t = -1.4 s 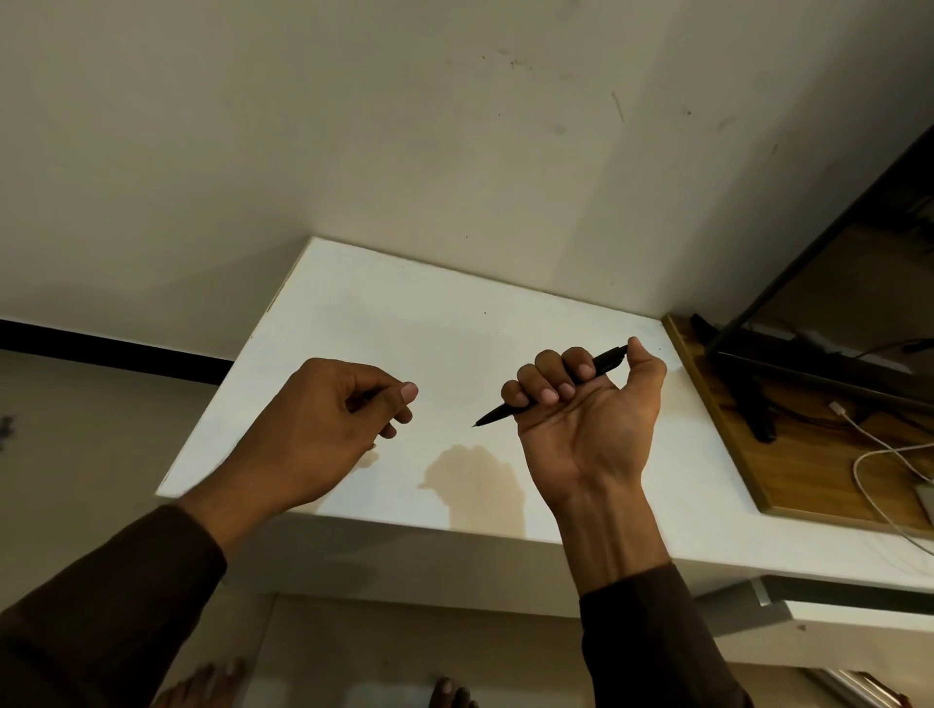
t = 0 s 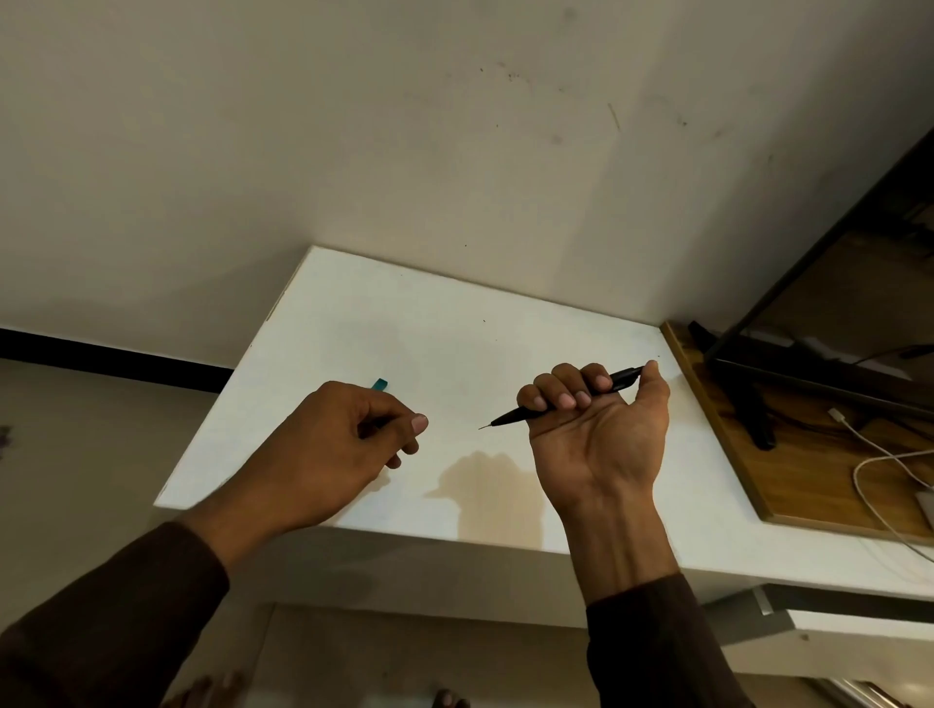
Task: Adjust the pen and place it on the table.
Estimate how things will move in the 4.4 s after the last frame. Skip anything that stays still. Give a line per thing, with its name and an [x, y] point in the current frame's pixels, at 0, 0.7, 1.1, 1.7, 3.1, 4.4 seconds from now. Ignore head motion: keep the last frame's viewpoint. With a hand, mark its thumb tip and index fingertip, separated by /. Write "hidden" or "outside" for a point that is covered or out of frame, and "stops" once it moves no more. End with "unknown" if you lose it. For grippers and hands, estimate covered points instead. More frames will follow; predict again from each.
black mechanical pen: [566, 397] [569, 399] [569, 399] [562, 400] [527, 396] [485, 433]
small teal lead case: [378, 387] [378, 387] [378, 387] [378, 387] [378, 387] [399, 399]
left hand: [419, 414]/[422, 439] [419, 420]/[428, 436] [419, 421]/[429, 436] [443, 462]/[460, 460] [444, 470]/[466, 444] [392, 413]/[408, 382]
right hand: [641, 357]/[597, 388] [641, 362]/[598, 389] [642, 361]/[600, 390] [630, 359]/[595, 388] [561, 364]/[534, 364] [482, 390]/[488, 428]

